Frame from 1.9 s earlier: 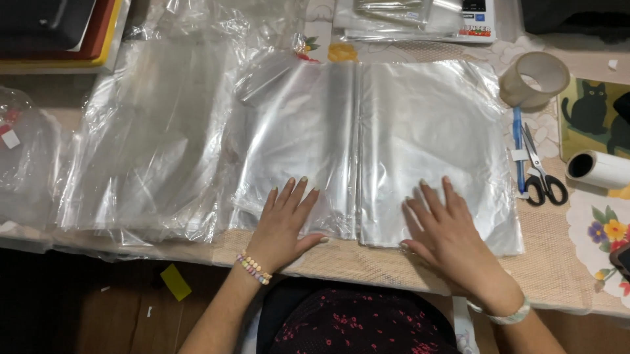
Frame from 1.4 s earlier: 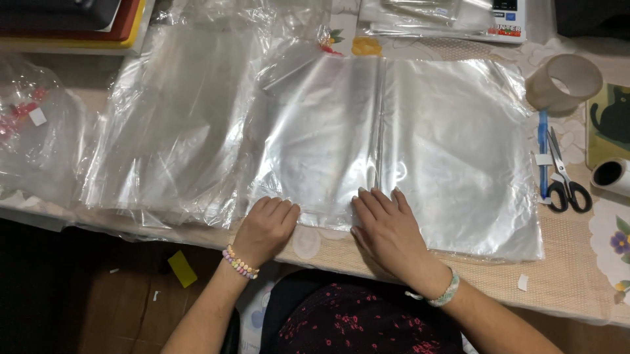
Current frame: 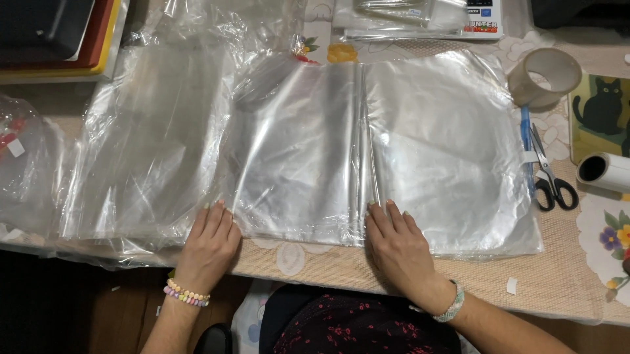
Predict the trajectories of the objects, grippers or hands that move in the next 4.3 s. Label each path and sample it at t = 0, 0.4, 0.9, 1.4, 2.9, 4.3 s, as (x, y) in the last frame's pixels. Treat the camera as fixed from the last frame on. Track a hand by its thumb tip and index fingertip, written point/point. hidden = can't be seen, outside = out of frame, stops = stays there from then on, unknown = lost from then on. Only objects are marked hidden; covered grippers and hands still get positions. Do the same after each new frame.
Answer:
stack of clear plastic bags: (374, 155) (370, 157) (373, 154) (374, 153) (362, 150) (366, 153)
left hand: (226, 228)/(230, 228) (298, 202)/(322, 193) (368, 226)/(368, 181) (361, 248)/(371, 219) (216, 254)/(207, 240) (264, 212)/(246, 217)
right hand: (377, 230)/(369, 210) (376, 235)/(362, 212) (368, 245)/(373, 216) (399, 245)/(408, 218) (325, 252)/(325, 204) (302, 188)/(298, 169)

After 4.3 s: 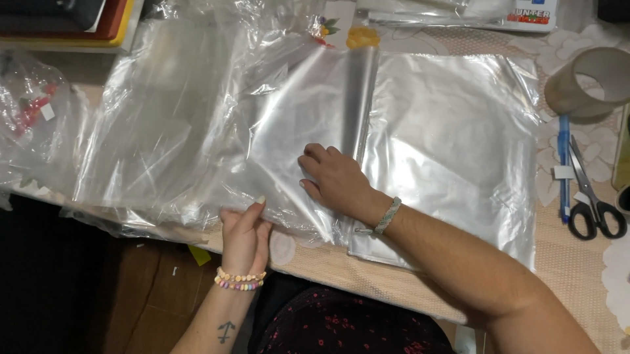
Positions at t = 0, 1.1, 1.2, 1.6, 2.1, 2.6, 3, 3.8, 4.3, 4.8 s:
stack of clear plastic bags: (374, 152) (369, 157) (369, 154) (367, 159) (373, 156) (460, 166) (460, 171) (453, 166) (456, 179) (458, 179)
left hand: (262, 203)/(244, 205) (295, 191)/(277, 202) (289, 203)/(258, 193) (283, 201)/(251, 180) (276, 185)/(271, 172) (433, 249)/(461, 224) (458, 260)/(460, 202) (445, 248)/(450, 239) (429, 197)/(430, 190) (262, 177)/(257, 172)
right hand: (304, 182)/(303, 162) (397, 185)/(399, 161) (396, 192)/(398, 168) (365, 199)/(362, 174) (372, 182)/(370, 162) (510, 133)/(474, 134) (506, 154)/(501, 151) (496, 164)/(503, 143) (502, 175)/(506, 143) (491, 174)/(508, 137)

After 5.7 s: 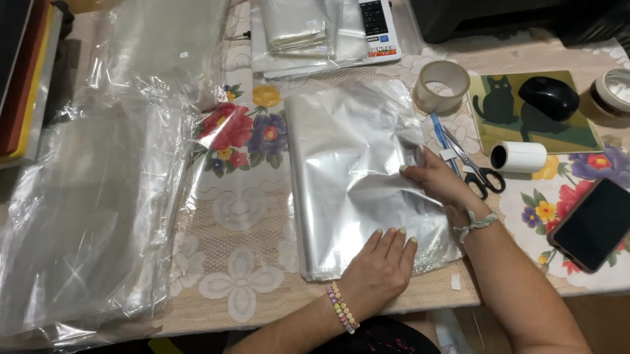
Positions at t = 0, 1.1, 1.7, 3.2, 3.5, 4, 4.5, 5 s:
left hand: (402, 260)/(412, 242) (303, 223)/(299, 218) (174, 272)/(166, 255) (393, 241)/(392, 243) (361, 230)/(357, 217) (331, 212)/(329, 210) (161, 267)/(138, 257) (267, 292)/(281, 271)
right hand: (401, 172)/(399, 144) (401, 154)/(404, 143) (394, 178)/(393, 144) (400, 160)/(394, 149) (401, 174)/(406, 148) (404, 176)/(403, 143) (393, 176)/(394, 140) (395, 176)/(397, 139)

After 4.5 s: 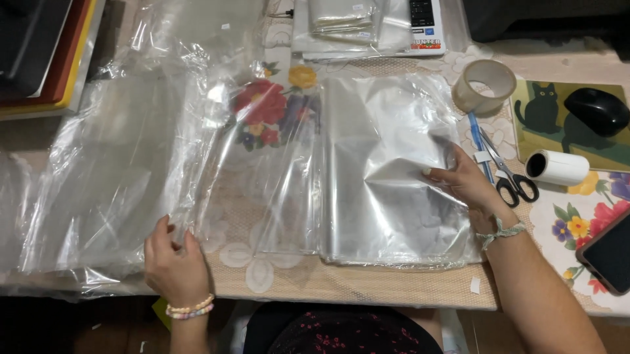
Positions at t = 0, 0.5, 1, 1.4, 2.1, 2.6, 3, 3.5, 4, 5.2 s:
left hand: (186, 232)/(167, 218) (284, 271)/(300, 253) (205, 228)/(190, 214) (213, 234)/(192, 217) (413, 268)/(431, 251) (403, 240)/(394, 236) (238, 202)/(234, 195) (177, 237)/(168, 225) (410, 263)/(431, 242) (342, 201)/(332, 194)
right hand: (426, 174)/(430, 138) (428, 174)/(434, 138) (428, 174)/(433, 138) (427, 175)/(433, 138) (428, 173)/(429, 142) (446, 144)/(441, 142) (425, 172)/(437, 142) (428, 174)/(431, 142) (429, 170)/(431, 138) (441, 147)/(442, 137)

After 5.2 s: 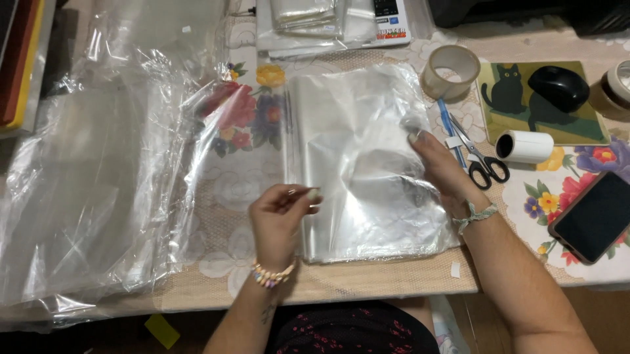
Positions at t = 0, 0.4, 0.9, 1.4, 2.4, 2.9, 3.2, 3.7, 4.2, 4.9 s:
left hand: (317, 198)/(307, 192) (177, 240)/(178, 230) (191, 229)/(170, 213) unknown
right hand: (412, 135)/(413, 125) (399, 161)/(401, 125) (398, 160)/(409, 124) (402, 161)/(413, 125) (407, 159)/(405, 128) (417, 134)/(416, 126) (404, 161)/(408, 127) stops

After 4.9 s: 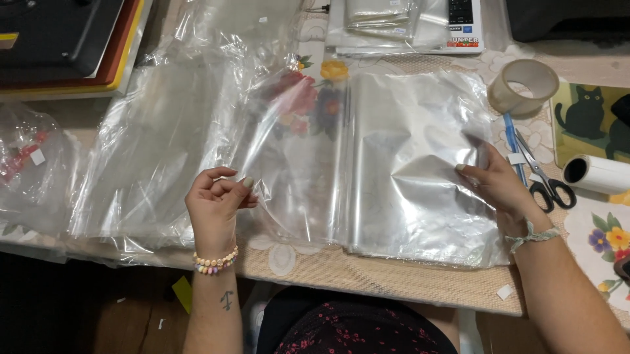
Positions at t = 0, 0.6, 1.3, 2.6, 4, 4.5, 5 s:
left hand: (251, 179)/(236, 175) (281, 202)/(281, 183) (423, 237)/(418, 232) (209, 216)/(199, 206) (474, 247)/(478, 205) (426, 220)/(439, 209) (422, 211)/(426, 205)
right hand: (459, 169)/(463, 136) (458, 170)/(464, 136) (462, 167)/(471, 139) (460, 168)/(463, 135) (466, 166)/(466, 138) (505, 157)/(483, 142) (492, 230)/(500, 198)

